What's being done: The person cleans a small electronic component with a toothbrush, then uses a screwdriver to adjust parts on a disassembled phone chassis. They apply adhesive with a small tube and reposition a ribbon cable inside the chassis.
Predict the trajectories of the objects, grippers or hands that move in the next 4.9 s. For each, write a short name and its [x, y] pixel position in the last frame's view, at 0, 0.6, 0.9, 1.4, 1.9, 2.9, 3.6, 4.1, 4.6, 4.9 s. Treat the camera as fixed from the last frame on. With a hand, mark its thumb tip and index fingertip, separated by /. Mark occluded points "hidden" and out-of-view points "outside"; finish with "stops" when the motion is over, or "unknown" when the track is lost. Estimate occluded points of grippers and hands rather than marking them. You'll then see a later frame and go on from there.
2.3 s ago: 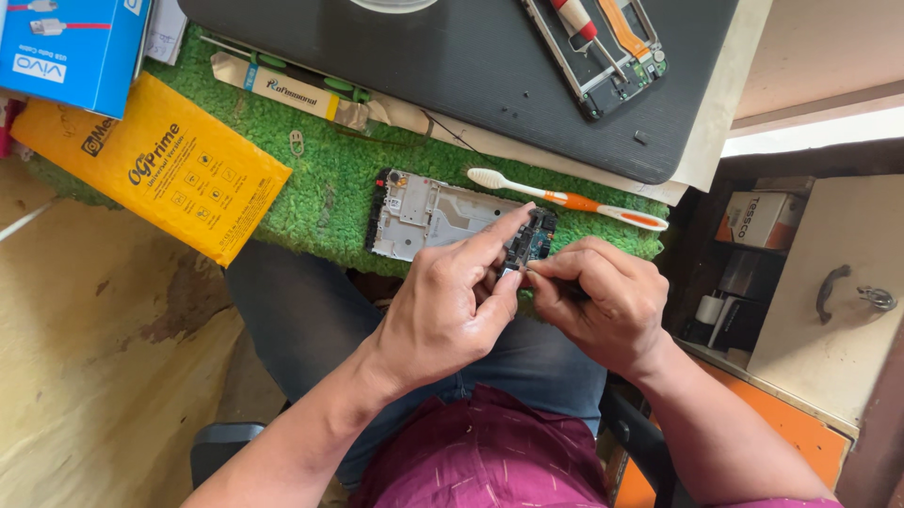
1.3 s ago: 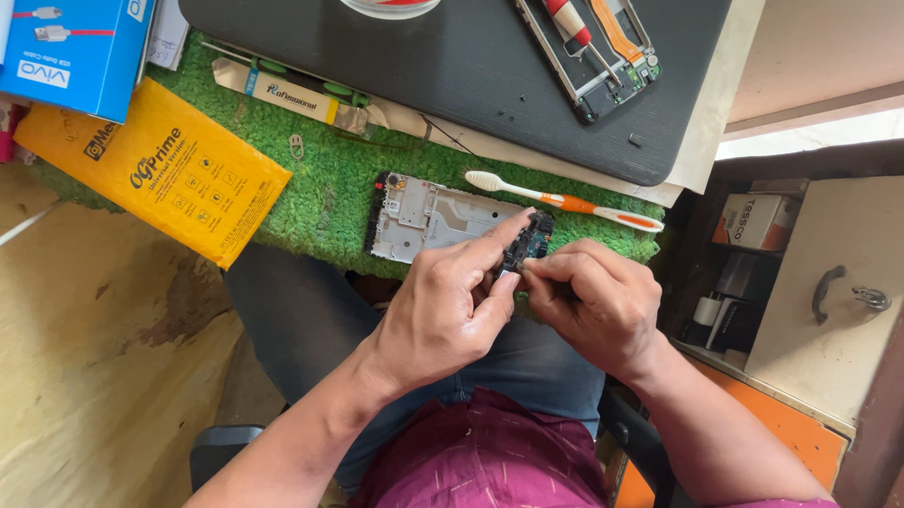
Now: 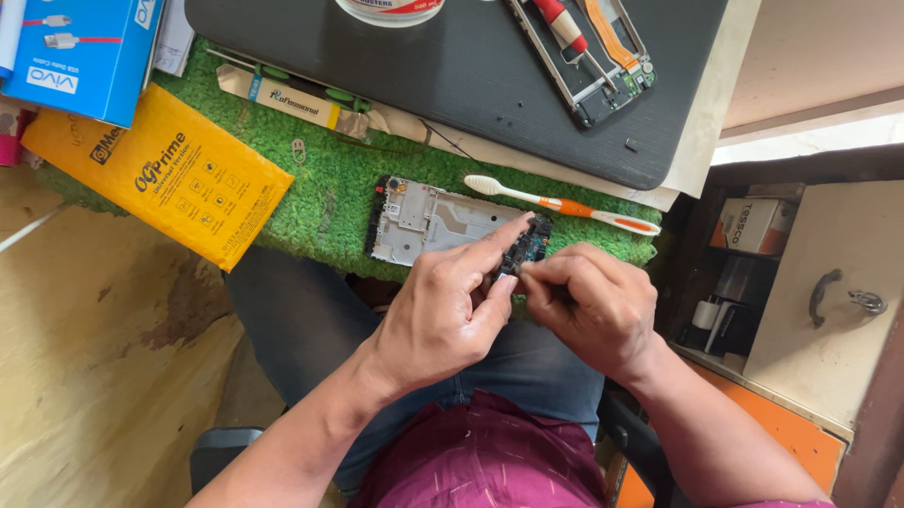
small black phone speaker module: [523, 248] [522, 248] [522, 248] [521, 248] [516, 243] [508, 233] [518, 255] [510, 257] [505, 263] [504, 266]
thin metal blade tool: hidden hidden hidden hidden [587, 255] [577, 251] [566, 254] hidden hidden hidden
left hand: [508, 283]/[526, 216] [508, 281]/[529, 213] [506, 286]/[528, 217] [507, 281]/[530, 212] outside/[670, 504] [516, 254]/[524, 210] [523, 274]/[534, 253] [518, 275]/[527, 252] [509, 273]/[515, 249] [511, 273]/[513, 251]
right hand: [524, 275]/[540, 268] [528, 269]/[545, 265] [524, 277]/[538, 271] [531, 278]/[543, 269] [582, 252]/[589, 248] [562, 258]/[582, 237] [554, 253]/[551, 244] [546, 262]/[549, 248] [541, 261]/[549, 251] [533, 283]/[538, 269]

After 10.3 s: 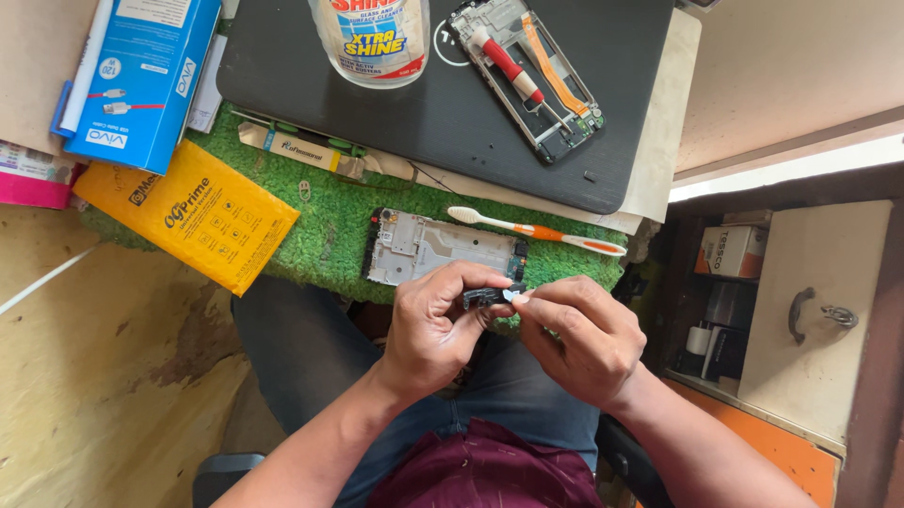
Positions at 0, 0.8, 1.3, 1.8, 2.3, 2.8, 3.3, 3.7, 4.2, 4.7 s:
small black phone speaker module: [492, 295] [488, 294] [500, 286] [507, 269] [509, 277] [511, 278] [510, 279] [509, 261] [514, 297] [539, 286]
white and orange toothbrush: [537, 231] [537, 231] [537, 231] [537, 231] [537, 231] [537, 231] [537, 231] [533, 218] [540, 205] [540, 205]
thin metal blade tool: hidden hidden [549, 294] [544, 296] [545, 293] [544, 297] [549, 272] [553, 252] stops
left hand: [498, 304]/[503, 284] [496, 300]/[501, 282] [503, 301]/[504, 287] [512, 311]/[498, 225] [504, 315]/[507, 243] [504, 317]/[511, 253] [505, 314]/[510, 257] [485, 279]/[487, 258] [477, 303]/[501, 283] [506, 311]/[503, 283]
right hand: [519, 306]/[522, 297] [520, 299]/[524, 291] [532, 295]/[541, 282] [526, 299]/[531, 279] [531, 298]/[534, 280] [531, 300]/[533, 287] [533, 301]/[535, 289] [548, 257]/[553, 241] [526, 337]/[534, 300] [562, 289]/[576, 251]

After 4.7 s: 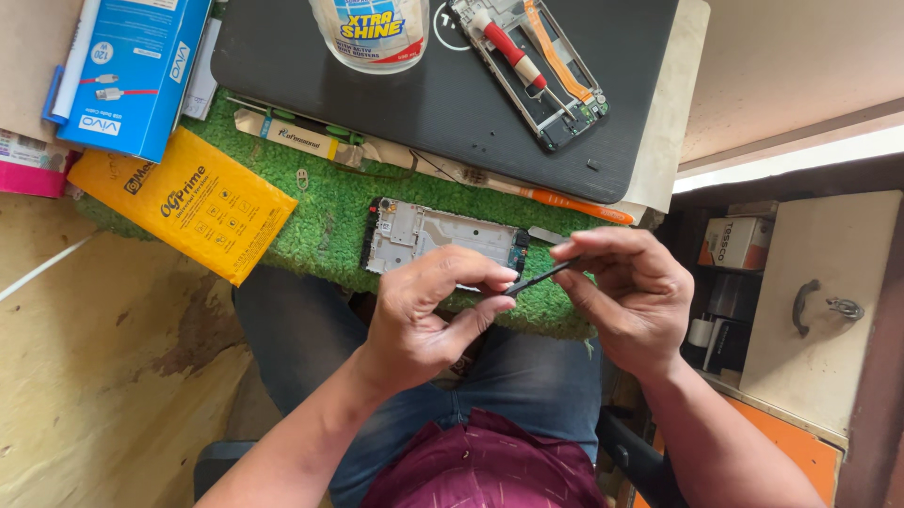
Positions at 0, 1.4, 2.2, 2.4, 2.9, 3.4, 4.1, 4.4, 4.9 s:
small black phone speaker module: [541, 277] [548, 246] [544, 242] [544, 242] [544, 242] [544, 242] hidden hidden hidden
orange ribbon cable: hidden hidden hidden hidden hidden hidden [467, 202] [496, 269] [490, 255]
left hand: [508, 302]/[505, 274] [469, 302]/[451, 209] [444, 304]/[440, 204] [450, 307]/[444, 202] [450, 265]/[428, 188] [330, 165]/[301, 148] [419, 219]/[424, 217] [474, 272]/[477, 270] [447, 283]/[439, 264]
right hand: [565, 281]/[579, 242] [549, 287]/[588, 214] [548, 286]/[570, 208] [598, 216]/[628, 181] [628, 67]/[625, 62] [534, 131]/[531, 123] [499, 240]/[501, 207] [522, 268]/[523, 253] [561, 224]/[550, 225]

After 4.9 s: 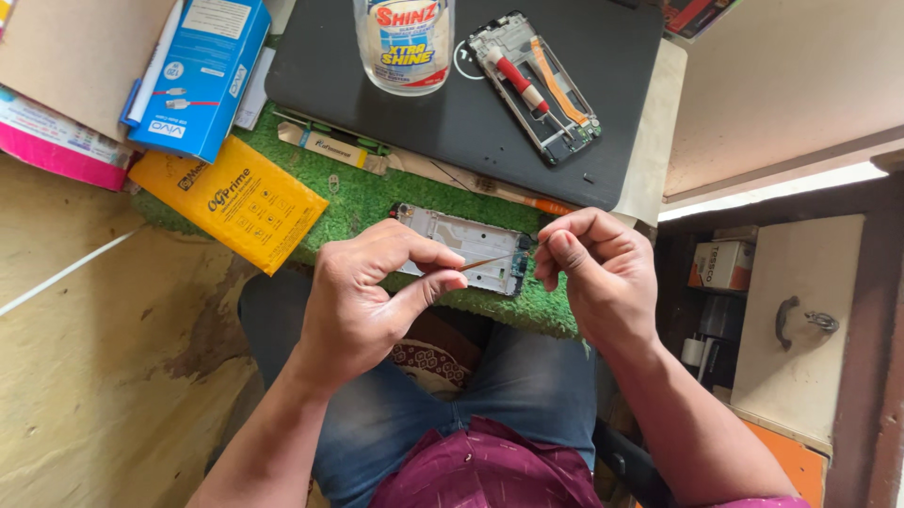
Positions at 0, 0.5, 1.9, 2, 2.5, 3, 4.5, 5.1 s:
orange ribbon cable: [494, 260] [489, 249] [487, 253] [486, 250] [487, 233] [476, 237] [507, 244] [474, 249]
left hand: [457, 280]/[451, 262] [438, 269]/[430, 255] [451, 272]/[440, 252] [451, 269]/[440, 252] [454, 247]/[445, 230] [439, 238]/[443, 216] [460, 254]/[455, 237] [441, 241]/[442, 220]
right hand: [559, 235]/[549, 237] [544, 258]/[546, 238] [516, 275]/[524, 236] [517, 270]/[525, 237] [525, 251]/[533, 227] [523, 266]/[526, 248] [576, 235]/[563, 216] [519, 270]/[512, 253]

